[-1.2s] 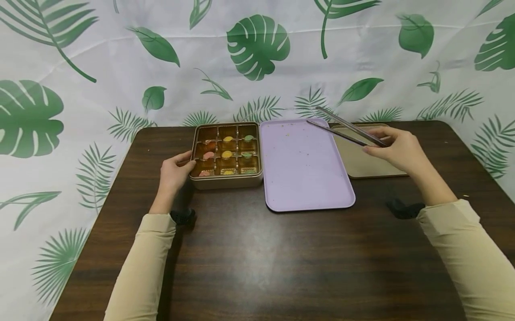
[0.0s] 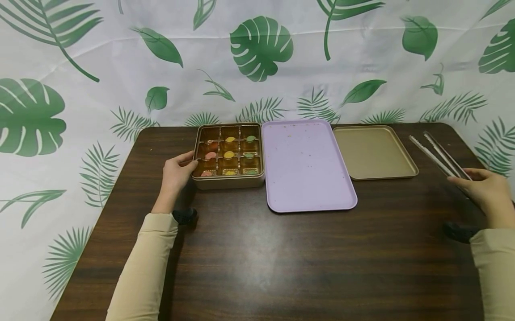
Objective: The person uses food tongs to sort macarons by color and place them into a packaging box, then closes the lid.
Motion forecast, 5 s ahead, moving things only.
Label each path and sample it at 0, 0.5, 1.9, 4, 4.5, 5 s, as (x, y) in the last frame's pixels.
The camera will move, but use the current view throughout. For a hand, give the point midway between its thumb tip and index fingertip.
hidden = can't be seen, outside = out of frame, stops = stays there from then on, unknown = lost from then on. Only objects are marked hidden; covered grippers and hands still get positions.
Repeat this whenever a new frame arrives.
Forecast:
metal food tongs: (449, 168) (452, 176) (453, 183) stops
square gold tin lid: (373, 152) (373, 152) (373, 152) hidden hidden (357, 141)
left hand: (197, 156) (198, 156) (197, 156) (197, 156) (199, 151) (224, 152)
right hand: (465, 171) (465, 179) (455, 162) unknown

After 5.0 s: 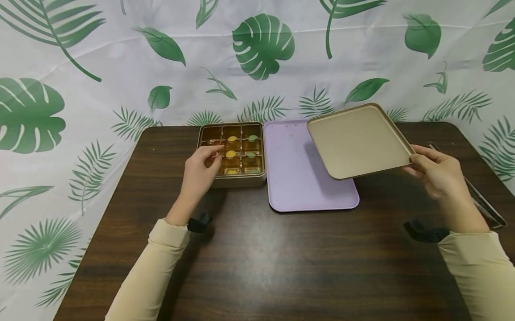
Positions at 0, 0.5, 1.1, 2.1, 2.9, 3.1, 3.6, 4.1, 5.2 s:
square gold tin lid: (359, 140) (313, 151) (290, 161) (287, 136) (247, 128) (241, 129) (231, 140) (230, 143) (230, 147)
left hand: (226, 151) (254, 164) (248, 166) (227, 152) (210, 139) (205, 136) (196, 144) (195, 148) (204, 146)
right hand: (411, 150) (367, 154) (343, 159) (317, 149) (288, 127) (281, 128) (267, 141) (264, 144) (262, 142)

